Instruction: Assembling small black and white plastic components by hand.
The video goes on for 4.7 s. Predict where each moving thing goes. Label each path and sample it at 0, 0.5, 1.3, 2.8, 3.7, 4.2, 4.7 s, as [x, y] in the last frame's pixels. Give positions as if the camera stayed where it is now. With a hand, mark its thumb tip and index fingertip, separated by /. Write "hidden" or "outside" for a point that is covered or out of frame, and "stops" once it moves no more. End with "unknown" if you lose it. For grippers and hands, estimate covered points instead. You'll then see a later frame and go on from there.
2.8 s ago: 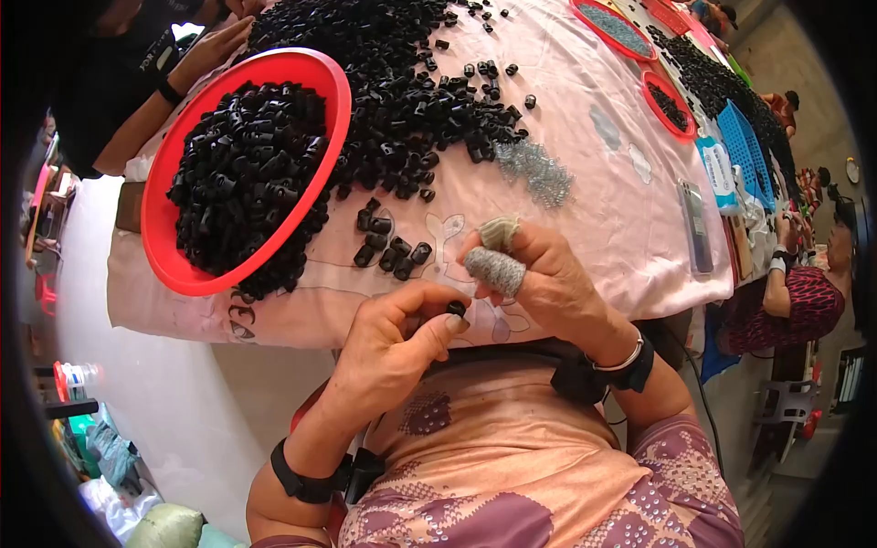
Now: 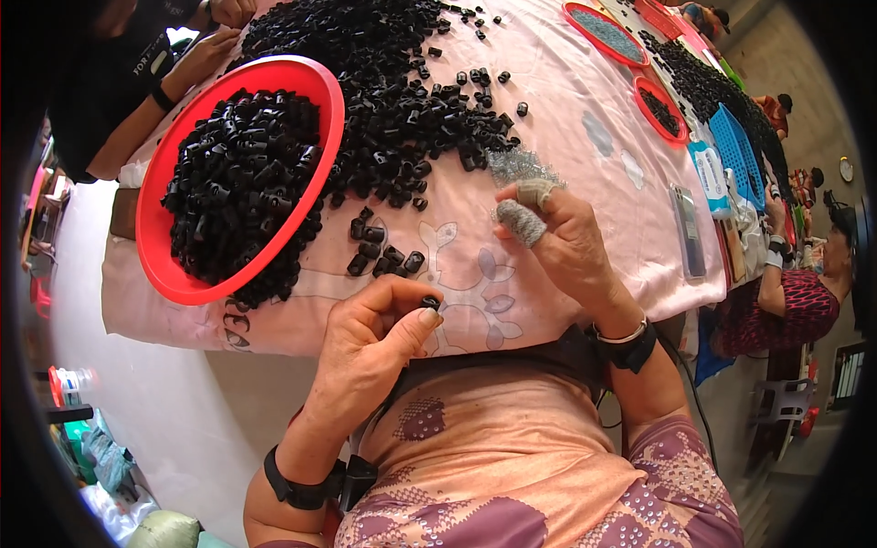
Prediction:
black plastic housing: [430, 303] [431, 302] [433, 305] [468, 333] [432, 303] [435, 304] [444, 309]
small black plastic insert: hidden hidden hidden hidden [480, 271] [473, 271] [463, 292]
left hand: [438, 310]/[440, 299] [437, 312]/[440, 301] [439, 313]/[440, 305] [470, 346]/[480, 332] [423, 304]/[443, 299] [432, 309]/[443, 302] [442, 317]/[451, 302]
right hand: [515, 207]/[509, 197] [527, 207]/[521, 200] [520, 195]/[517, 192] [446, 215]/[425, 195] [503, 276]/[486, 249] [492, 281]/[487, 263] [476, 305]/[470, 279]

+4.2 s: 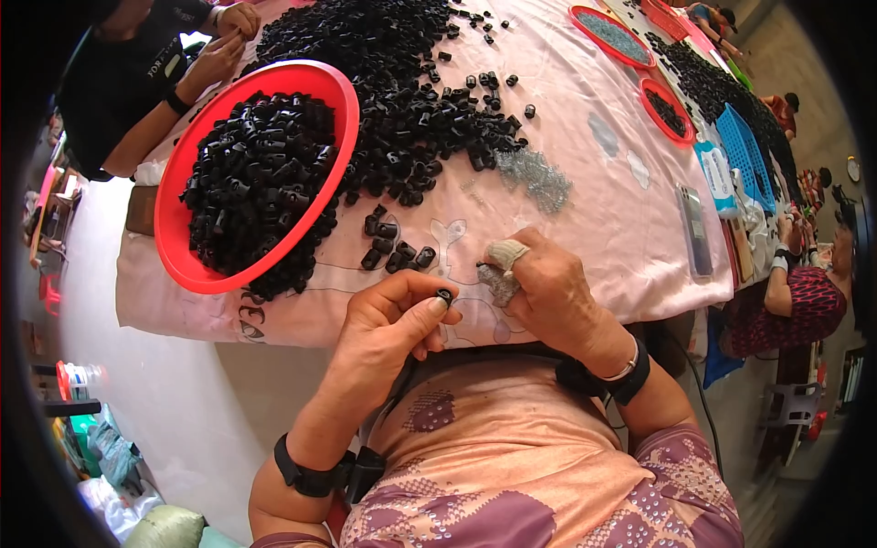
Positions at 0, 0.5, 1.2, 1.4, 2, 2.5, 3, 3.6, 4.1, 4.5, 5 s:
black plastic housing: [444, 296] [453, 301] [455, 302] [455, 303] [457, 301] [456, 304] [455, 305] [460, 305] [466, 308] [464, 310] [469, 326]
small black plastic insert: [481, 266] [471, 285] [464, 294] [463, 296] [464, 298] [460, 300] hidden hidden [472, 300] [470, 304] hidden
left hand: [440, 300]/[452, 294] [450, 308]/[459, 294] [455, 311]/[458, 297] [454, 310]/[458, 301] [455, 308]/[460, 302] [451, 304]/[461, 296] [448, 306]/[455, 299] [458, 317]/[459, 319] [454, 312]/[462, 314] [460, 315]/[458, 323] [466, 308]/[482, 329]
right hand: [500, 275]/[495, 258] [484, 297]/[477, 271] [497, 300]/[470, 281] [498, 299]/[469, 283] [481, 321]/[469, 289] [470, 324]/[468, 293] [460, 328]/[461, 295] [471, 332]/[483, 308] [469, 323]/[493, 304] [465, 331]/[492, 311] [452, 348]/[488, 313]

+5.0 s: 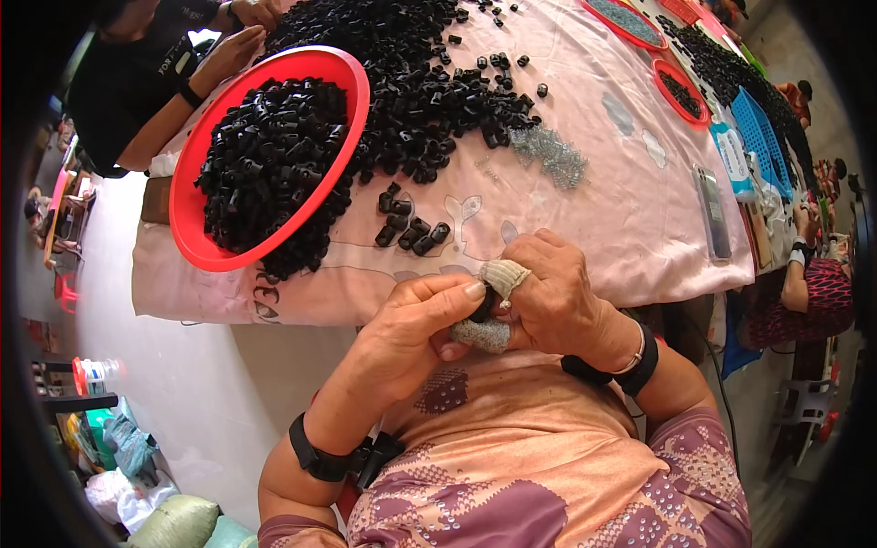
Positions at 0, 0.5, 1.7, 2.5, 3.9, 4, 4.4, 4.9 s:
black plastic housing: [440, 233] [440, 233] [440, 233] [440, 233] [480, 284] [478, 281] [471, 276] [482, 283]
left hand: [480, 282]/[498, 304] [482, 286]/[489, 294] [481, 288]/[486, 307] [484, 295]/[488, 307] [473, 286]/[473, 281] [471, 284]/[471, 278] [457, 276]/[471, 267] [471, 285]/[482, 278]
right hand: [467, 325]/[503, 289] [475, 324]/[503, 286] [476, 321]/[505, 294] [486, 240]/[494, 219] [509, 186]/[503, 172] [507, 188]/[499, 174] [516, 226]/[512, 208] [488, 248]/[486, 242]

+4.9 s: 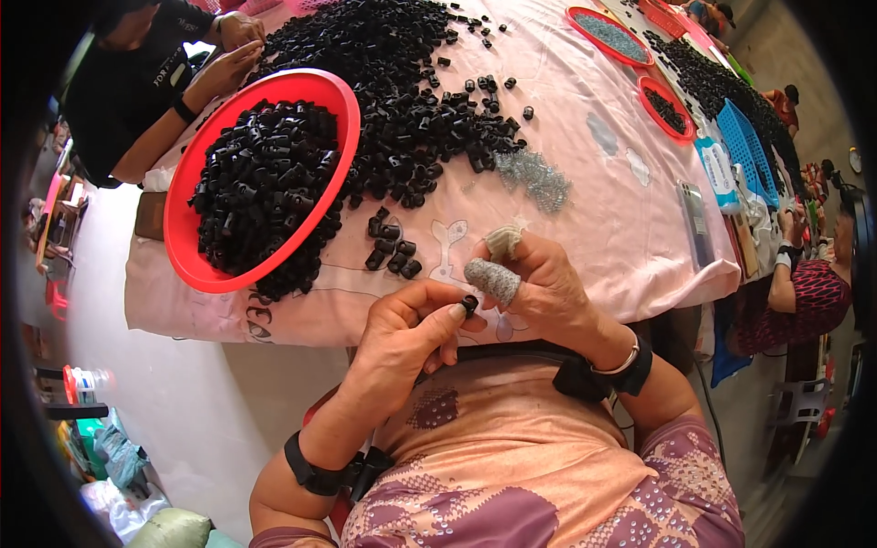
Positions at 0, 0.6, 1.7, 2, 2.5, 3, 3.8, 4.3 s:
black plastic housing: [469, 304] [464, 298] [439, 286] [457, 297] [460, 298] [454, 298] [457, 295] [483, 318]
left hand: [458, 307]/[469, 300] [455, 301]/[464, 296] [428, 287]/[435, 282] [449, 302]/[455, 296] [450, 300]/[459, 295] [449, 300]/[457, 296] [454, 297]/[459, 295] [481, 320]/[484, 323]
right hand: [474, 272]/[472, 266] [475, 269]/[470, 259] [482, 279]/[478, 267] [473, 274]/[471, 262] [471, 286]/[469, 278] [474, 297]/[469, 278] [477, 302]/[457, 281] [439, 206]/[405, 181]

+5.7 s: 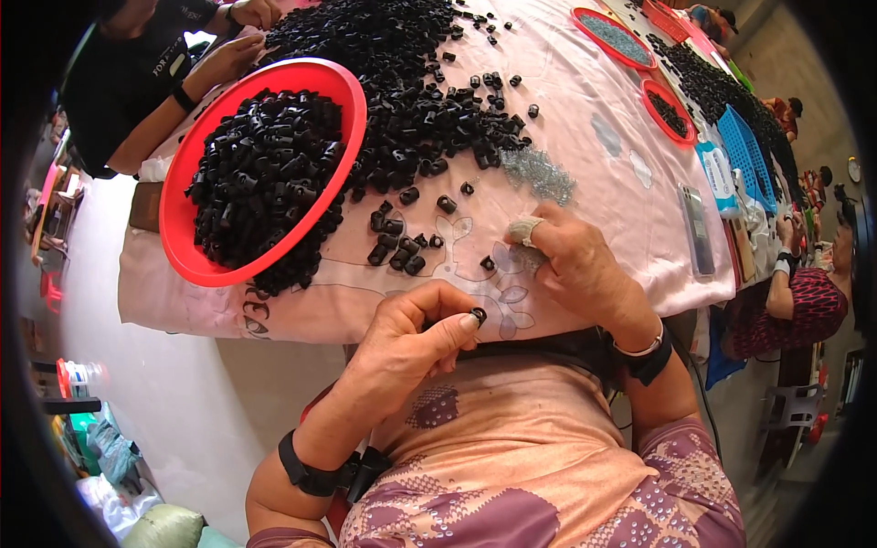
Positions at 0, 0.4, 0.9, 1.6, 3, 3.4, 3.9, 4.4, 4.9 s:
black plastic housing: [477, 315] [475, 316] [463, 302] [459, 301] [459, 300] [456, 300] [466, 303] [469, 306] [466, 312]
small black plastic insert: [488, 263] [486, 270] [478, 268] [460, 287] [461, 294] [459, 292] [467, 299] [473, 298] [469, 306]
left hand: [475, 316]/[478, 319] [474, 314]/[474, 315] [463, 303]/[464, 302] [458, 299]/[462, 301] [456, 301]/[458, 300] [448, 302]/[450, 292] [460, 306]/[464, 307] [460, 310]/[463, 319] [460, 316]/[456, 326]
right hand: [531, 256]/[510, 236] [504, 276]/[493, 259] [488, 284]/[478, 258] [484, 295]/[471, 277] [479, 308]/[470, 286] [464, 323]/[466, 277] [470, 330]/[481, 297] [478, 324]/[498, 303] [468, 329]/[495, 312]

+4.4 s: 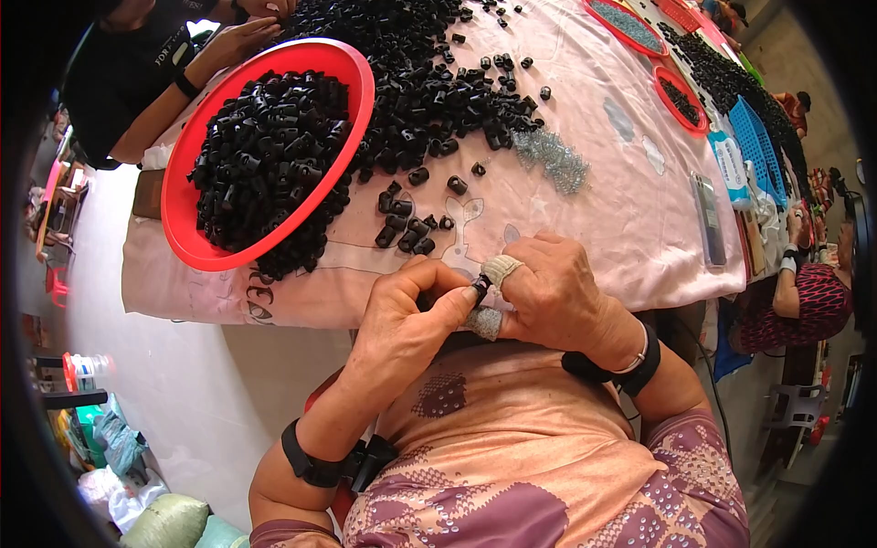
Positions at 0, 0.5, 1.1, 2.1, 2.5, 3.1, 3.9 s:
black plastic housing: [480, 289] [477, 296] [480, 304] [483, 306] [481, 311] hidden hidden
black plastic housing: [456, 185] [456, 185] [456, 185] [456, 185] [456, 185] [456, 185] [506, 249]
left hand: [471, 293]/[473, 303] [470, 299]/[466, 310] [475, 280]/[485, 297] [477, 284]/[477, 307] [480, 282]/[482, 313] [459, 273]/[483, 305] [466, 278]/[476, 282]
right hand: [489, 309]/[510, 287] [478, 313]/[506, 296] [475, 326]/[503, 291] [474, 329]/[514, 302] [470, 334]/[509, 307] [491, 196]/[476, 177] [508, 258]/[510, 200]

